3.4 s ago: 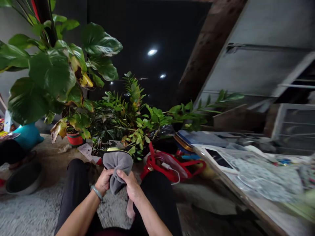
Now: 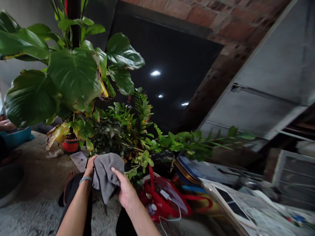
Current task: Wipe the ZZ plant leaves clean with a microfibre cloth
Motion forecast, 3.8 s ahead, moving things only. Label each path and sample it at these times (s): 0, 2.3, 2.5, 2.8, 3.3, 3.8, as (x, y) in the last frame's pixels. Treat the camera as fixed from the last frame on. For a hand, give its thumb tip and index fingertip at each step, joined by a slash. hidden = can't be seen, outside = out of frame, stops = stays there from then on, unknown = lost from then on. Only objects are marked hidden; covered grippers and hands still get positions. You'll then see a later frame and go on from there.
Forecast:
grey and yellow microfibre cloth: (108, 173) (107, 143) (106, 155) (123, 136) (122, 147) (120, 147)
right hand: (114, 164)/(112, 164) (111, 149)/(109, 145) (106, 155)/(106, 154) (122, 144)/(124, 140) (123, 151)/(124, 147) (122, 148)/(123, 146)

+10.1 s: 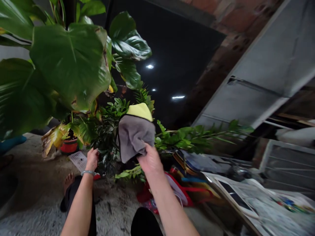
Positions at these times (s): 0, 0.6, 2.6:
grey and yellow microfibre cloth: (136, 133) (144, 137) (158, 179)
left hand: (99, 148)/(97, 150) (97, 148)/(95, 149) (110, 158)/(109, 156)
right hand: (139, 142)/(141, 138) (143, 147)/(145, 145) (166, 183)/(165, 176)

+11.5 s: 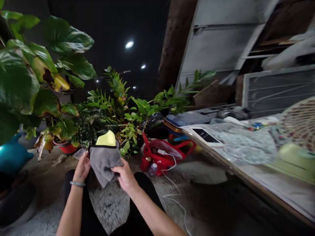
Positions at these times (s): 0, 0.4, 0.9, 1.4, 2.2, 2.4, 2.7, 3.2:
grey and yellow microfibre cloth: (105, 159) (112, 166) (106, 166) (104, 155) (102, 139) (101, 124) (110, 136) (104, 135)
right hand: (112, 168)/(111, 160) (120, 176)/(120, 170) (118, 172)/(118, 169) (123, 141)/(122, 140) (127, 144)/(125, 142) stops

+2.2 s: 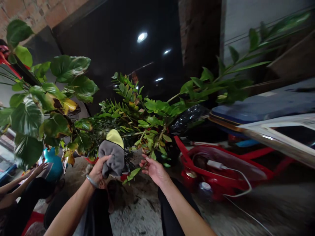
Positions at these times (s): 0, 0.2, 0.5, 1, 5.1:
grey and yellow microfibre cloth: (112, 155) (107, 140) (121, 151) (114, 150) hidden
left hand: (111, 154)/(113, 153) (106, 142)/(105, 143) (119, 148)/(121, 148) (113, 150)/(114, 149) unknown

